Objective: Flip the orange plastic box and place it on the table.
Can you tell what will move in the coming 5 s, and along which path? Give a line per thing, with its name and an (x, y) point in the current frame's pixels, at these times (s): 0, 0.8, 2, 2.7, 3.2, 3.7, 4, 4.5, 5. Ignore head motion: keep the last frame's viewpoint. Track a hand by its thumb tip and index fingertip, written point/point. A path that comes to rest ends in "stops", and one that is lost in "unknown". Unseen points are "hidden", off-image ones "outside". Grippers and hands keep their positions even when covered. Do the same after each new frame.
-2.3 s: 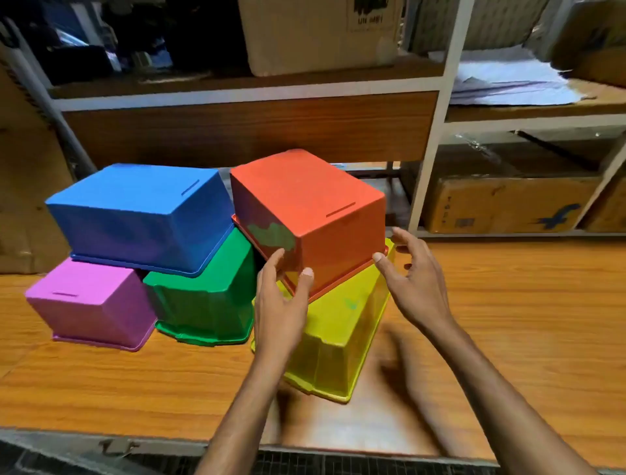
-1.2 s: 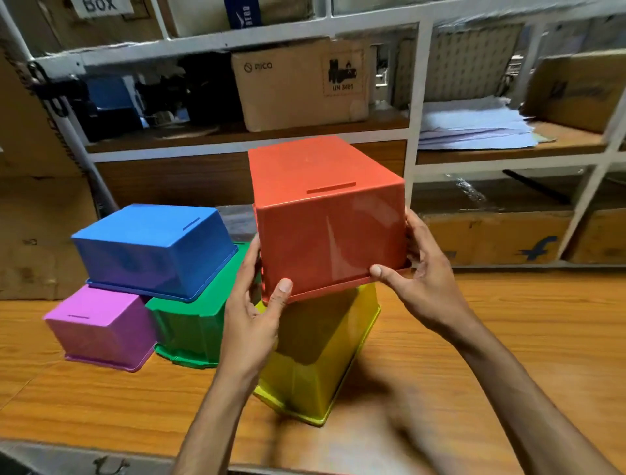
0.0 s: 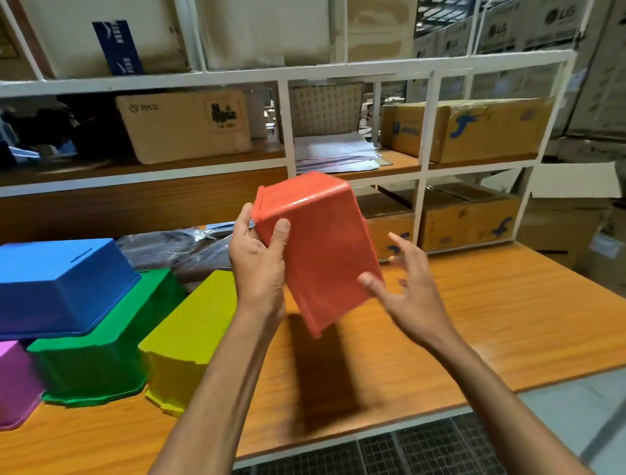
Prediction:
orange plastic box: (318, 250) (344, 280) (373, 336) (561, 356) outside (611, 294) (581, 271) (564, 255) (561, 249)
left hand: (288, 226)/(263, 205) (364, 337)/(358, 326) (325, 286)/(326, 289) (487, 355)/(478, 324) (600, 336)/(575, 306) (555, 284)/(547, 276) (535, 264)/(532, 259) (532, 250)/(528, 247) (534, 245)/(527, 242)
right hand: (370, 269)/(392, 234) (358, 250)/(365, 250) (425, 324)/(416, 312) outside outside outside (622, 264)/(602, 250) (596, 247)/(577, 238) (589, 239)/(580, 231)

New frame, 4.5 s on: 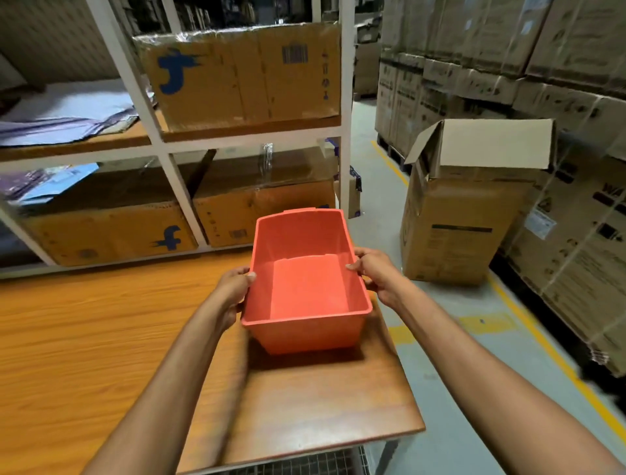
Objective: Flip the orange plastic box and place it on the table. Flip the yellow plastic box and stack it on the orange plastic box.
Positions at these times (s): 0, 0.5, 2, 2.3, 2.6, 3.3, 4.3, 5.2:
orange plastic box: (305, 281) (308, 270) (320, 256) stops
left hand: (252, 275)/(260, 267) (263, 265)/(269, 258) (208, 431)/(200, 406) outside outside outside outside outside
right hand: (351, 271)/(340, 254) (357, 257)/(347, 245) (304, 403)/(298, 376) outside outside outside outside outside

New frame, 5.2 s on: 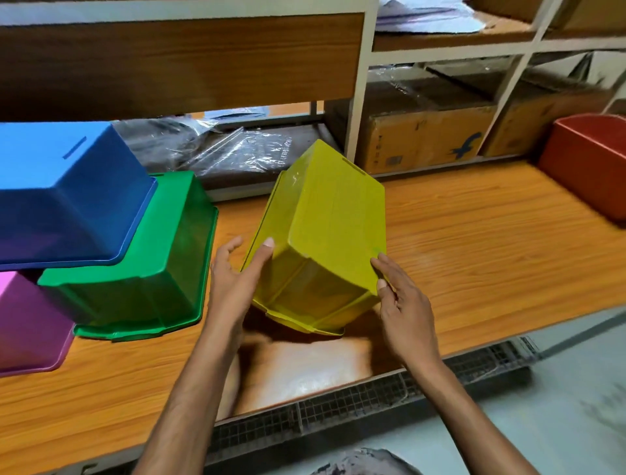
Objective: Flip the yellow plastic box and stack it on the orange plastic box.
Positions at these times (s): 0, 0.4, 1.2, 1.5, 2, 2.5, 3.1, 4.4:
yellow plastic box: (321, 240) (330, 234) (335, 254) (338, 268) (333, 255) (316, 240) (332, 269) (422, 278)
left hand: (268, 240)/(249, 234) (271, 253)/(261, 234) (318, 263)/(316, 245) (323, 270)/(320, 250) (282, 267)/(286, 263) (270, 253)/(252, 237) (277, 256)/(279, 255) (366, 245)/(372, 232)
right hand: (382, 284)/(372, 260) (368, 246)/(369, 224) (374, 229)/(359, 208) (308, 180)/(322, 178) (320, 174)/(333, 178) (373, 190)/(365, 169) (386, 245)/(380, 243) (532, 302)/(507, 267)

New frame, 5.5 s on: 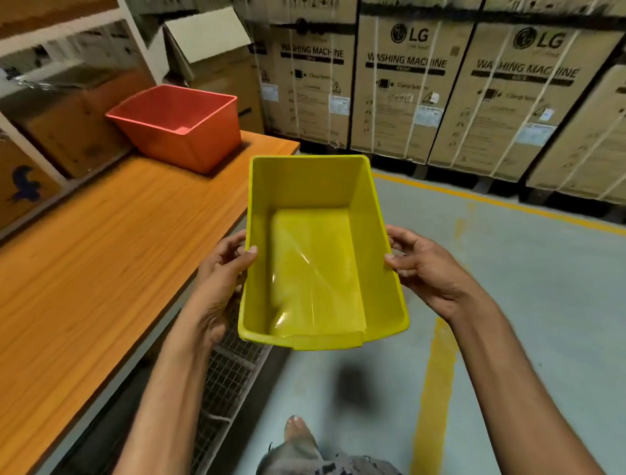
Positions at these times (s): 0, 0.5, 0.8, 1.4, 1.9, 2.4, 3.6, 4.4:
yellow plastic box: (318, 253) (340, 130) (332, 100) (238, 75) (164, 63) (149, 88) (168, 124) (147, 116)
left hand: (262, 244)/(256, 226) (298, 125)/(290, 105) (300, 94)/(293, 71) (224, 30)/(211, 35) (137, 25)/(138, 16) (128, 54)/(120, 54) (150, 100)/(142, 103) (171, 81)/(158, 78)
right hand: (386, 258)/(375, 228) (392, 132)/(396, 93) (380, 87)/(381, 55) (293, 13)/(277, 8) outside (194, 34)/(175, 24) (203, 76)/(193, 74) (232, 66)/(219, 55)

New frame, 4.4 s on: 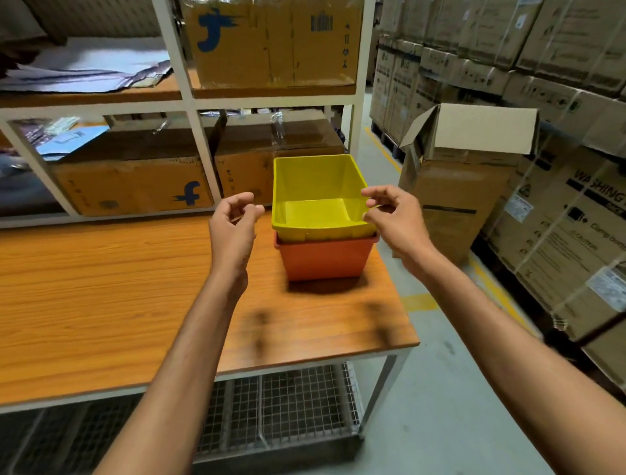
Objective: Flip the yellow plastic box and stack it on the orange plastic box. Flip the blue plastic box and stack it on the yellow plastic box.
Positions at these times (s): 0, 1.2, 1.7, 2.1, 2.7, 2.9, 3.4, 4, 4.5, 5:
left hand: (256, 208)/(250, 197) outside outside outside outside outside outside outside outside outside
right hand: (368, 219)/(361, 199) outside outside outside outside outside outside outside outside outside

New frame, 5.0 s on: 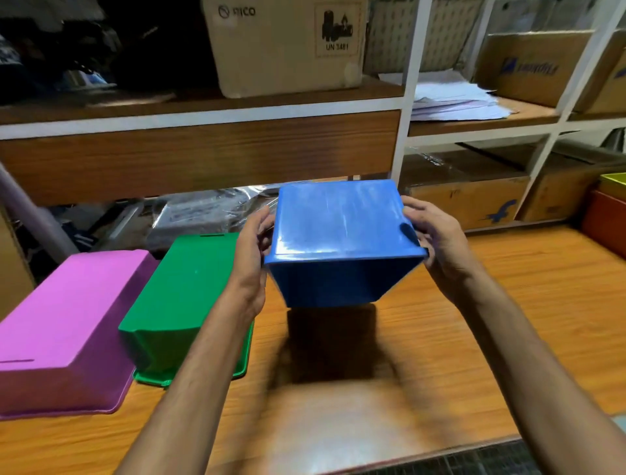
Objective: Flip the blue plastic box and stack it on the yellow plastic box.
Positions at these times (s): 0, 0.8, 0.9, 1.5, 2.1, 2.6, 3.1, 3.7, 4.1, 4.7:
blue plastic box: (342, 240) (303, 236) (312, 236) (359, 279) (384, 318) (487, 382) outside outside outside outside
left hand: (269, 209)/(293, 220) (266, 268)/(261, 251) (270, 282)/(262, 258) (295, 252)/(299, 241) (332, 292)/(337, 274) (409, 388)/(407, 355) outside outside outside outside
right hand: (407, 211)/(396, 201) (357, 253)/(350, 214) (349, 260)/(333, 214) (410, 254)/(401, 235) (449, 297)/(433, 282) outside outside unknown

